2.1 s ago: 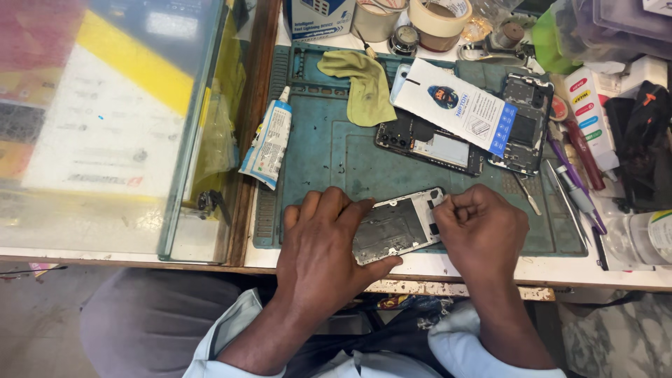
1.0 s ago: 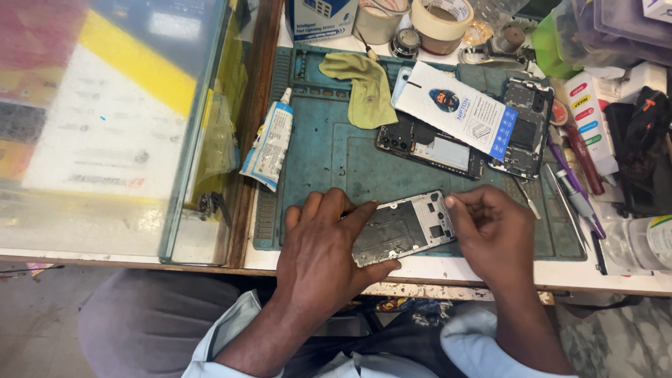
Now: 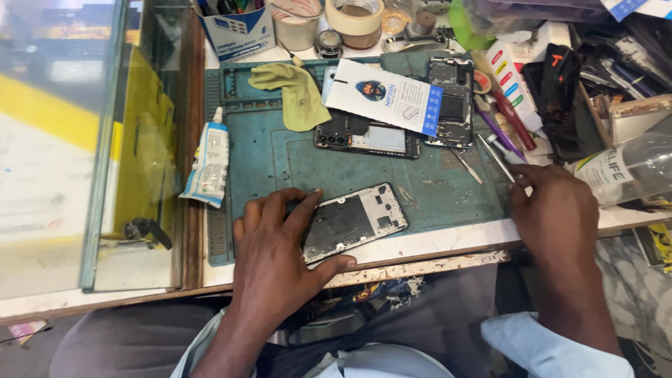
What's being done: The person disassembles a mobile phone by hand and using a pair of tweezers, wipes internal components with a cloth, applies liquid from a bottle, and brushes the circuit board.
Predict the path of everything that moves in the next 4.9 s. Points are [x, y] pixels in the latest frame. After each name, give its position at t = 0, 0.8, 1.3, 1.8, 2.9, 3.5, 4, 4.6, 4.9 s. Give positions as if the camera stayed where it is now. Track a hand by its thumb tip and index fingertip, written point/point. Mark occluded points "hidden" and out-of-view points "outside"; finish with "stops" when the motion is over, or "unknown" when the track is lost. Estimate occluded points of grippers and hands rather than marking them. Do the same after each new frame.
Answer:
silver and black phone frame: [349, 223] [363, 226] [368, 234] [369, 237] [367, 234] [366, 233] [363, 231] [361, 231] [355, 232]
metal tweezers: [506, 170] [447, 235] [451, 241] [445, 237] [455, 235] [439, 233] [422, 242] [417, 235] [419, 231]
left hand: [351, 265]/[314, 195] [384, 259]/[360, 195] [390, 265]/[361, 203] [388, 272]/[364, 209] [387, 265]/[360, 205] [386, 266]/[361, 204] [388, 266]/[349, 167] [387, 264]/[333, 154] [368, 275]/[323, 164]
right hand: [514, 182]/[520, 166] [419, 212]/[417, 192] [418, 221]/[421, 212] [413, 221]/[415, 210] [418, 213]/[421, 204] [400, 215]/[405, 208] [388, 220]/[395, 212] [376, 216]/[382, 208] [384, 212]/[391, 202]

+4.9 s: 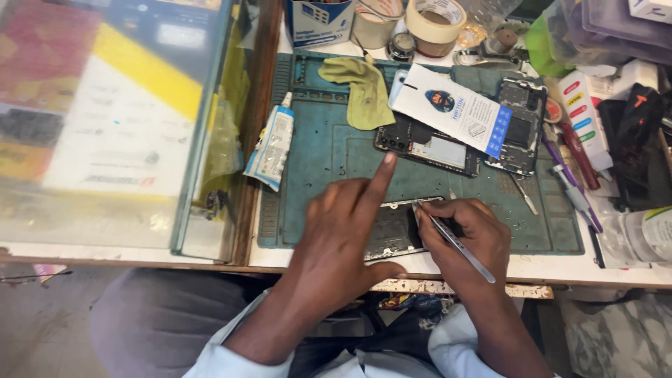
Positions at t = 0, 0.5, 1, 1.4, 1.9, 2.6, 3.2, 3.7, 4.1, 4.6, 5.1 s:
silver and black phone frame: [395, 230] [393, 223] [393, 218] stops
metal tweezers: [456, 242] [526, 204] [522, 208] stops
white and blue screen protector pack: [452, 109] [452, 109] [452, 109] [452, 109] [452, 109] [452, 109] [454, 103] [484, 73] [485, 63] [452, 96] [452, 99]
left hand: [397, 275]/[379, 158] [365, 269]/[339, 197] [361, 253]/[336, 191] [364, 249]/[339, 188] [364, 250]/[338, 189] [362, 250]/[335, 190] [364, 247]/[340, 186] stops
right hand: [422, 217]/[431, 209] [485, 201]/[521, 218] [530, 190]/[548, 191] [518, 154]/[531, 156] [533, 143]/[531, 148] [525, 143]/[539, 143] [452, 140]/[463, 93] [482, 112]/[499, 61] [483, 105]/[502, 52] [450, 130]/[459, 82] [569, 86]/[552, 75]

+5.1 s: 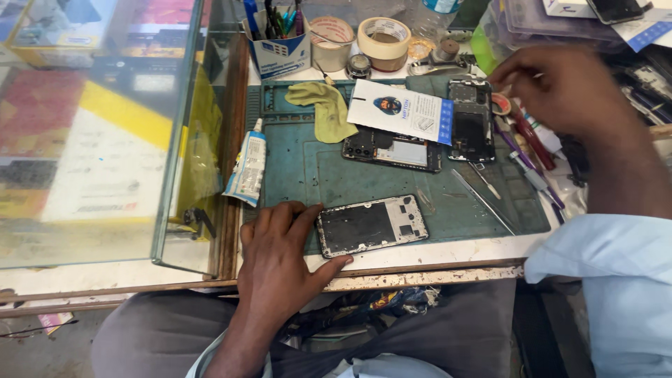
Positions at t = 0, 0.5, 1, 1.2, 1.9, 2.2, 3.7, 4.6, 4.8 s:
silver and black phone frame: [372, 226] [370, 225] [376, 229] [375, 228] [360, 203] [354, 203] [350, 246] [339, 227] [339, 227]
black cleaning brush: hidden hidden hidden hidden [462, 171] [460, 196] [401, 190] [404, 178] [400, 179]
left hand: [346, 260]/[315, 207] [346, 261]/[315, 206] [350, 266]/[320, 208] [352, 264]/[321, 207] [360, 233]/[317, 170] [320, 217]/[307, 153] [315, 191]/[354, 167] [313, 169]/[352, 166] [321, 163]/[355, 167]
right hand: [513, 83]/[496, 75] [406, 46]/[417, 35] unknown

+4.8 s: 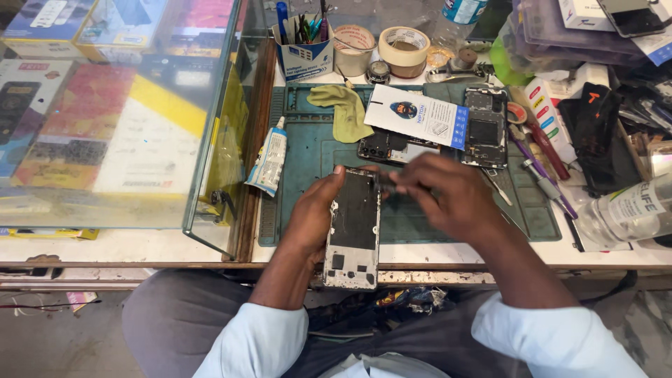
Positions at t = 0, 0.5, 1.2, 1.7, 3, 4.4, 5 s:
silver and black phone frame: [353, 229] [350, 224] [352, 214] [349, 205] [385, 238] [390, 259] [381, 250]
black cleaning brush: [415, 185] [414, 227] [412, 257] [409, 254] [418, 204] [425, 209] [398, 235]
left hand: [338, 165]/[371, 171] [329, 163]/[365, 162] [320, 157]/[358, 153] [311, 150]/[348, 135] [316, 170]/[404, 178] [319, 188]/[422, 197] [309, 181]/[414, 191]
right hand: [404, 194]/[396, 183] [397, 230]/[400, 227] [410, 262]/[403, 254] [411, 265]/[401, 255] [403, 241]/[383, 237] [430, 238]/[413, 232] [396, 263]/[380, 255]

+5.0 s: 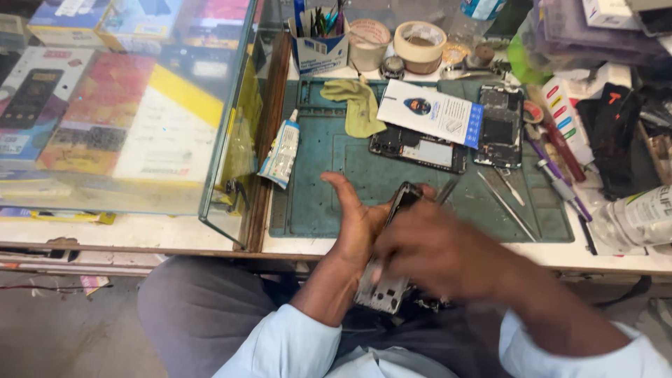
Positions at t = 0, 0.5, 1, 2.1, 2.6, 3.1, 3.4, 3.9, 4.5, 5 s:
silver and black phone frame: [391, 248] [396, 240] [384, 219] [367, 200] [375, 208] [388, 220] [397, 230] [379, 224] [372, 217] [372, 218]
black cleaning brush: [410, 233] [410, 237] [409, 252] [429, 248] [430, 255] [450, 217] [455, 187] [525, 197] hidden hidden
left hand: [321, 176]/[426, 190] [323, 173]/[426, 189] [351, 143]/[402, 157] [327, 134]/[370, 136] [337, 147]/[383, 142] [351, 155]/[402, 144] [362, 164]/[410, 146] [341, 161]/[387, 142] [330, 160]/[375, 149] [329, 160]/[376, 149]
right hand: [406, 261]/[391, 253] [414, 268]/[396, 266] [406, 282]/[390, 276] [422, 259]/[418, 254] [436, 254]/[431, 247] [439, 218]/[436, 207] [449, 193]/[446, 184] [493, 187]/[493, 176] [576, 109]/[572, 99] [539, 147]/[552, 145]

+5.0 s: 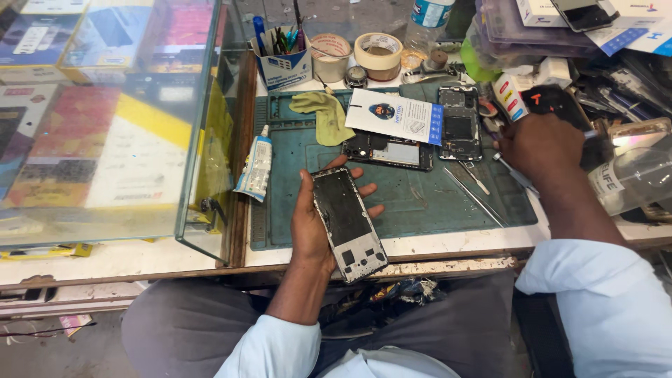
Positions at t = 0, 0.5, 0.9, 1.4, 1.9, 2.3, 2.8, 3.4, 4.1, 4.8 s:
silver and black phone frame: [349, 224] [355, 227] [363, 234] [341, 219] [346, 218] [360, 233] [372, 243] [371, 243] [367, 245] [391, 294]
purple toothbrush: [504, 143] [514, 110] [405, 167] [413, 251] [395, 300] [387, 224] [395, 179] [405, 184] [516, 159] [507, 155]
left hand: [300, 172]/[345, 156] [311, 172]/[354, 157] [322, 175]/[370, 178] [290, 168]/[340, 156] [291, 166]/[337, 148] [277, 186]/[370, 164] [316, 180]/[379, 168] [306, 183]/[363, 151] [305, 181]/[369, 155] [314, 203]/[406, 186]
right hand: [499, 140]/[511, 137] [502, 101]/[507, 96] [401, 175]/[403, 168] [417, 252]/[421, 250] [389, 307]/[392, 302] [390, 241]/[381, 235] [399, 182]/[400, 173] [391, 186]/[397, 180] [507, 159]/[504, 148] [498, 155]/[498, 146]

